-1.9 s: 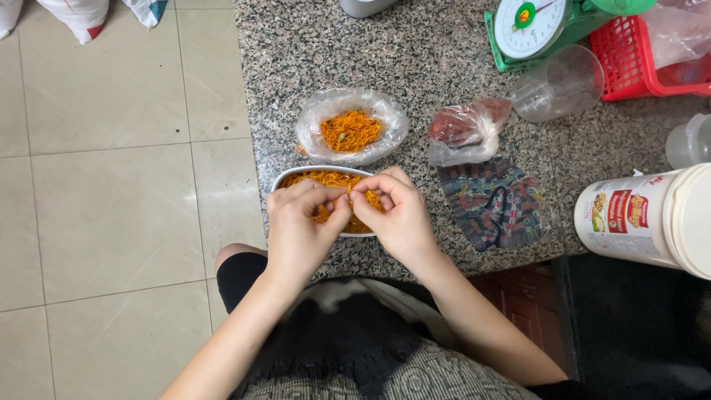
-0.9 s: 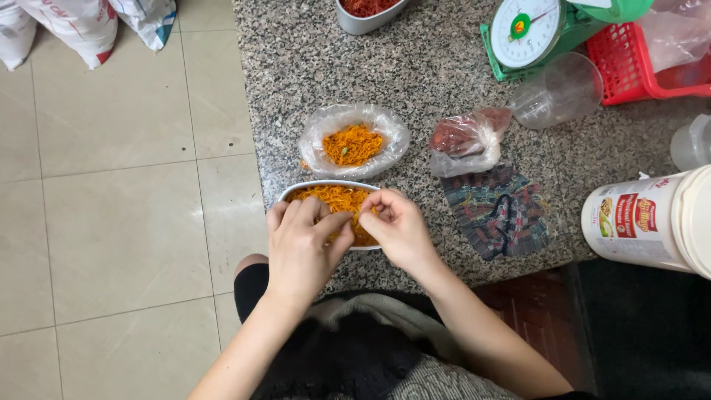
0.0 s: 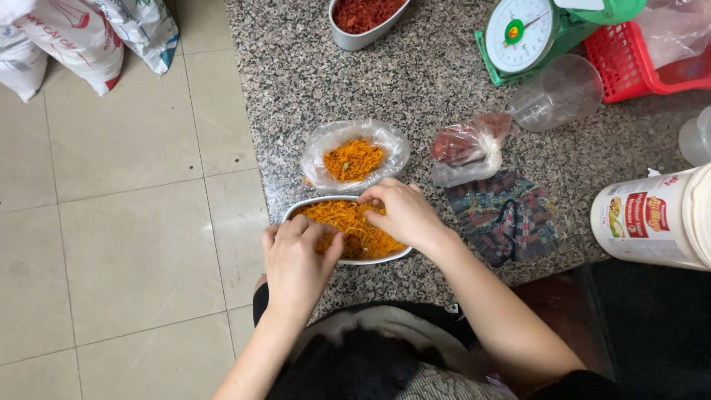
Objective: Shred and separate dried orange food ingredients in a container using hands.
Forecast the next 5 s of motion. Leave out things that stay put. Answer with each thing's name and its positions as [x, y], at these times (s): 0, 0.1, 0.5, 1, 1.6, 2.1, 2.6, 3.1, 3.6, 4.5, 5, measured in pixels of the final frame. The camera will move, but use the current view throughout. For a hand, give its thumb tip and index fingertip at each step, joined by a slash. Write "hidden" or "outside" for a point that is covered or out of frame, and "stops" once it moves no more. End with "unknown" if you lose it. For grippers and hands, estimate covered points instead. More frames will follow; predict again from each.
small clump of orange strands: hidden hidden hidden [350, 152] [350, 196] [352, 220] [348, 233] [352, 232] [367, 219] [355, 235] [370, 220]
left hand: [340, 238]/[331, 236] [339, 238]/[326, 240] [333, 229]/[324, 220] [330, 228]/[322, 221] [333, 220]/[335, 216] [344, 230]/[346, 228] [342, 238]/[343, 240] [345, 239]/[346, 241] [340, 235]/[348, 235] [351, 238]/[351, 244] [335, 232]/[344, 236]
right hand: [365, 215]/[364, 204] [365, 198]/[364, 193] [356, 162]/[352, 154] [352, 158]/[355, 153] [355, 205]/[350, 204] [359, 231]/[356, 230] [353, 239]/[356, 233] [356, 239]/[359, 231] [373, 227]/[375, 221] [360, 239]/[366, 233] [375, 230]/[376, 226]

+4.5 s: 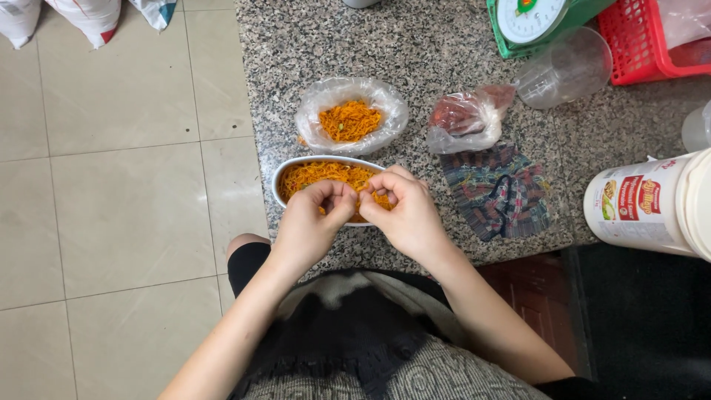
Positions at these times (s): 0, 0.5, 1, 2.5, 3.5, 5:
small clump of orange strands: [359, 193] [373, 181] [349, 193] [350, 189] [363, 185] [373, 189]
left hand: [355, 195]/[353, 203] [339, 189]/[347, 195] [342, 195]/[343, 199] [345, 195]/[341, 197] [324, 186]/[329, 188] [311, 183]/[316, 185]
right hand: [363, 198]/[369, 193] [378, 193]/[379, 189] [356, 197]/[353, 193] [357, 194]/[355, 189] [368, 193]/[370, 187] [377, 195]/[379, 192]

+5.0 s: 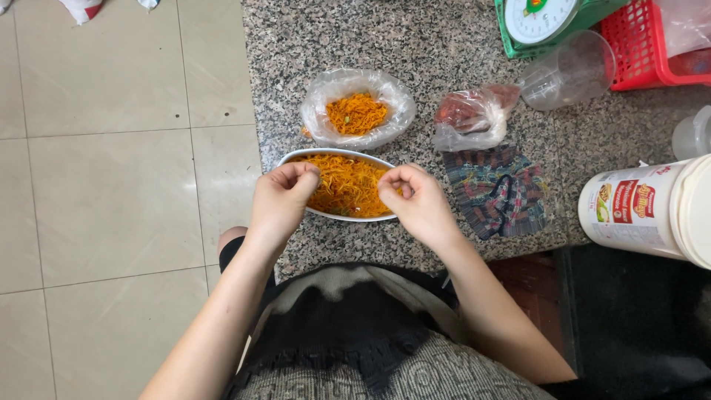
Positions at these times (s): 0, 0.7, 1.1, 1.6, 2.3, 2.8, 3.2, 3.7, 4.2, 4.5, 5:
small clump of orange strands: hidden hidden hidden [365, 108] [351, 155] [343, 175] [355, 179] [355, 176] [366, 167] [380, 164] [363, 185]
left hand: [315, 174]/[320, 176] [329, 187]/[319, 196] [322, 187]/[315, 186] [322, 191]/[317, 179] [342, 176]/[341, 167] [338, 183]/[331, 180] [351, 192]/[340, 181] [351, 188]/[343, 177] [336, 175]/[332, 172] [327, 173]/[323, 171] [324, 169]/[327, 171]
right hand: [382, 189]/[383, 186] [371, 195]/[376, 191] [376, 157]/[379, 145] [365, 114]/[368, 104] [361, 158]/[350, 156] [349, 182]/[345, 171] [363, 183]/[363, 173] [359, 185]/[363, 175] [369, 178]/[371, 170] [384, 174]/[382, 170] [368, 191]/[382, 186]

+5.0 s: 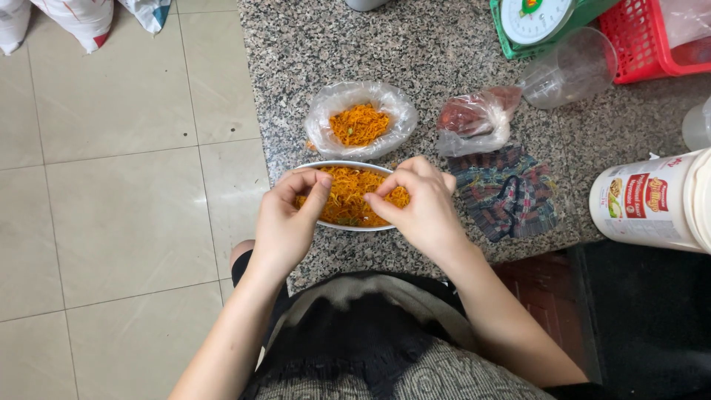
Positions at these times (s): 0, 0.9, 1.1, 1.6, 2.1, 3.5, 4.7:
small clump of orange strands: [366, 197] [352, 187] [352, 188] [351, 192] [376, 177] [380, 175] hidden
left hand: [326, 184]/[329, 185] [342, 191]/[342, 186] [347, 198]/[343, 195] [348, 203]/[339, 201] [331, 191]/[329, 188] [326, 193]/[327, 192] [327, 199]/[326, 190]
right hand: [370, 202]/[384, 197] [361, 193]/[361, 186] [361, 193]/[360, 185] [358, 196]/[357, 188] [382, 184]/[379, 179] [383, 183]/[386, 179] [389, 145]/[388, 132]

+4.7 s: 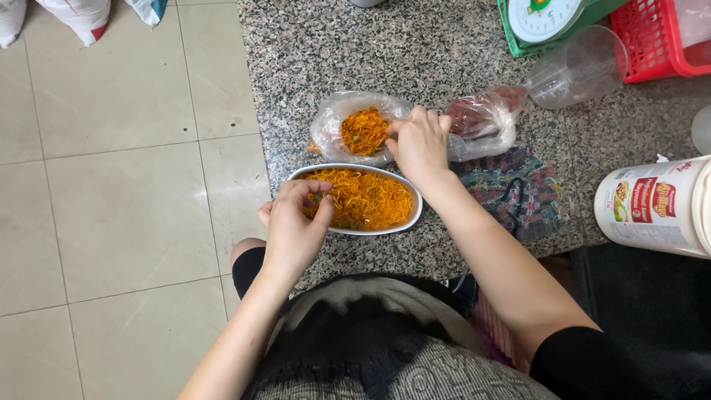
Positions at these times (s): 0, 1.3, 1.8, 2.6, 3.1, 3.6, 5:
small clump of orange strands: [386, 134] [351, 193] [356, 204] [356, 193] [351, 201] [355, 193] [382, 171]
left hand: [329, 201]/[328, 191] [343, 198]/[339, 192] [316, 186]/[312, 182] [323, 190]/[323, 183] [331, 191]/[332, 183] [348, 205]/[341, 197] [323, 188]/[332, 190]
right hand: [392, 145]/[390, 132] [355, 195]/[356, 189] [363, 209]/[360, 209] [363, 199]/[355, 189] [356, 204]/[356, 202] [363, 196]/[362, 192] [388, 182]/[387, 178]

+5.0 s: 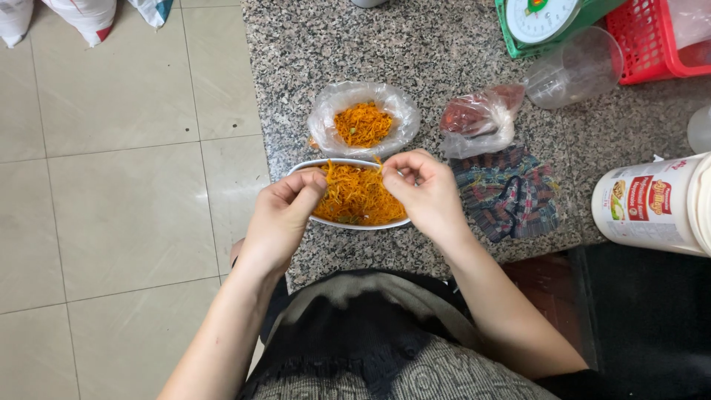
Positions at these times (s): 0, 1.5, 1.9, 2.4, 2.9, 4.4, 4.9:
small clump of orange strands: [380, 166] [359, 173] [386, 164] [351, 179] [352, 179] stops
left hand: [321, 183]/[330, 185] [333, 187]/[337, 194] [323, 184]/[329, 188] [343, 188]/[343, 186] [345, 191]/[343, 187] [349, 194]/[346, 188] [353, 196]/[347, 191]
right hand: [386, 177]/[385, 173] [367, 187]/[366, 182] [394, 175]/[392, 169] [361, 190]/[360, 182] [361, 191]/[359, 181] [364, 191]/[364, 181] [364, 193]/[368, 186]

